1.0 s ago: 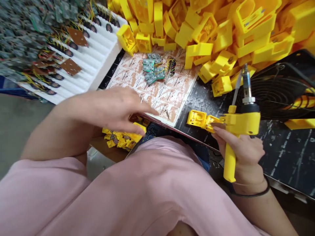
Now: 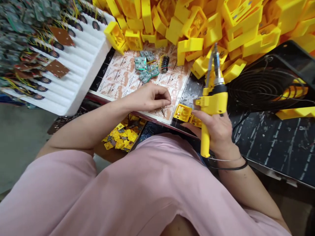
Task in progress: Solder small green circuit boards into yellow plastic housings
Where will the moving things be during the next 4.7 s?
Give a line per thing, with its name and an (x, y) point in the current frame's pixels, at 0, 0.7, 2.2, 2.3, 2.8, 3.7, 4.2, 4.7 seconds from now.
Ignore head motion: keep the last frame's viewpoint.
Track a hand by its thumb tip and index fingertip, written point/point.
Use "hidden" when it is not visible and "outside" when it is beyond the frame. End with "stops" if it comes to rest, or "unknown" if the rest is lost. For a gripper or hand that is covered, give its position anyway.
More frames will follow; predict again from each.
yellow soldering gun: (213, 104) (227, 119) (219, 132) (220, 132) (218, 131) (229, 131) (218, 137) (210, 136)
small yellow plastic housing: (196, 120) (202, 120) stops
left hand: (170, 103)/(167, 104) (160, 104)/(160, 97) (175, 105)/(174, 106) (175, 105)/(173, 106) (174, 104)/(173, 106) (172, 102)/(170, 103) (173, 109)/(171, 113) (171, 111)/(170, 113)
right hand: (187, 119)/(187, 111) (203, 125)/(204, 125) (213, 140)/(223, 146) (214, 140)/(225, 148) (214, 139)/(225, 145) (227, 137)/(242, 134) (215, 146)/(225, 149) (211, 146)/(224, 153)

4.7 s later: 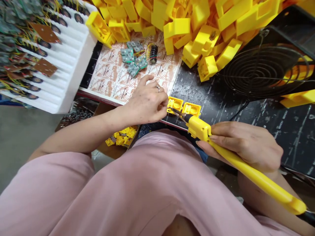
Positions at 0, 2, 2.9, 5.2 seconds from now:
yellow soldering gun: (199, 129) hidden (225, 99) (190, 83)
small yellow plastic housing: (174, 106) (174, 106) (169, 100) hidden
small yellow plastic housing: (191, 110) (191, 110) (191, 111) (169, 101)
left hand: (162, 104)/(162, 107) (162, 106)/(170, 94) (164, 96)/(176, 89) unknown

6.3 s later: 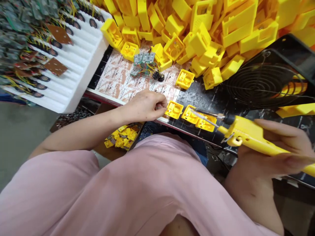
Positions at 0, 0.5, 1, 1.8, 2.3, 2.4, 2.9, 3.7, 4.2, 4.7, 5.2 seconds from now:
yellow soldering gun: (245, 133) (202, 127) (213, 128) (212, 127) (210, 128) (213, 130) (203, 133) (210, 133) (247, 126) (232, 112) (217, 108)
left hand: (160, 108)/(161, 110) (164, 103)/(164, 104) (165, 103)/(165, 104) (165, 103)/(165, 104) (165, 104)/(166, 105) (164, 105)/(164, 107) (164, 109)/(162, 110) (165, 107)/(162, 109) (161, 106)/(170, 94) (137, 93)/(146, 87) (149, 56)/(151, 57)
right hand: (277, 154)/(262, 120) (196, 135)/(209, 139) (205, 134)/(212, 141) (210, 136)/(216, 139) (208, 136)/(226, 129) (208, 137)/(221, 133) (198, 143)/(212, 146) (207, 143)/(214, 146) (219, 140)/(257, 125) (195, 126)/(203, 116) (192, 121)/(195, 115)

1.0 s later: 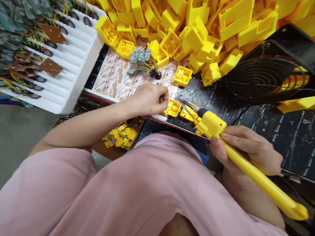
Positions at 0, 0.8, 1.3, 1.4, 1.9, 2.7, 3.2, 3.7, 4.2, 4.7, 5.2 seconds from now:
yellow soldering gun: (212, 125) (211, 125) (209, 125) (212, 127) (202, 131) (209, 130) (247, 122) (232, 108) (216, 105) (197, 93) (197, 96)
small yellow plastic housing: (188, 113) (188, 113) (188, 113) (188, 113) (188, 113) (188, 113) (188, 113) (190, 113) (189, 111) (174, 105) (175, 106)
small yellow plastic housing: (208, 118) (208, 118) (208, 118) (208, 118) (208, 118) (208, 118) (208, 118) (205, 120) (201, 117) (186, 112) (187, 113)
bunch of wired green circuit boards: (140, 62) (140, 62) (140, 62) (140, 62) (140, 62) (140, 62) (140, 62) (140, 62) (140, 65) (141, 58) (144, 48)
left hand: (163, 101)/(163, 102) (164, 101)/(163, 102) (163, 102)/(164, 103) (163, 103)/(163, 106) (163, 107)/(161, 108) (163, 105)/(161, 107) (159, 104)/(168, 92) (134, 91)/(144, 85) (146, 54)/(148, 54) unknown
right hand: (204, 132)/(211, 138) (209, 133)/(215, 136) (208, 134)/(225, 125) (208, 134)/(220, 130) (197, 141)/(211, 144) (206, 141)/(213, 144) (219, 137)/(257, 121) (194, 123)/(202, 113) (191, 119)/(194, 113) (176, 114)/(173, 102) (177, 114)/(174, 103)

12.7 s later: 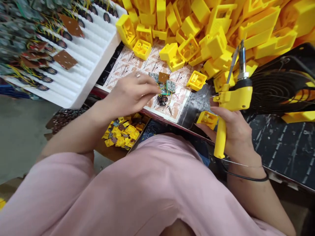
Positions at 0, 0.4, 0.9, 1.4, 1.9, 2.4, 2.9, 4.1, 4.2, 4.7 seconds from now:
yellow soldering gun: (236, 99) (236, 110) (220, 104) (230, 111) (216, 94) (248, 38) (274, 46) (264, 149) (242, 144) (222, 142)
small yellow plastic housing: (207, 120) (207, 119) (193, 115) (192, 116) stops
bunch of wired green circuit boards: (162, 85) (160, 78) (167, 79) (163, 92) (171, 82) (169, 83) (161, 78) stops
green circuit board with wires: hidden hidden (184, 75) (184, 75) (184, 75) (193, 82) (206, 86) hidden hidden hidden
left hand: (153, 93)/(160, 94) (181, 58)/(180, 58) (172, 102)/(167, 103) (159, 90)/(157, 90) (163, 82)/(166, 82) (170, 97)/(175, 87) (161, 73)/(165, 62) (181, 113)/(180, 116) (182, 113)/(179, 115) (181, 113)/(174, 114)
right hand: (199, 123)/(211, 106) (205, 126)/(218, 113) (188, 125)/(199, 108) (196, 128)/(210, 113) (180, 116)/(190, 101) (194, 81)/(203, 63) (204, 84)/(221, 63) (254, 162)/(291, 144) (241, 152)/(268, 141) (223, 153)/(229, 158)

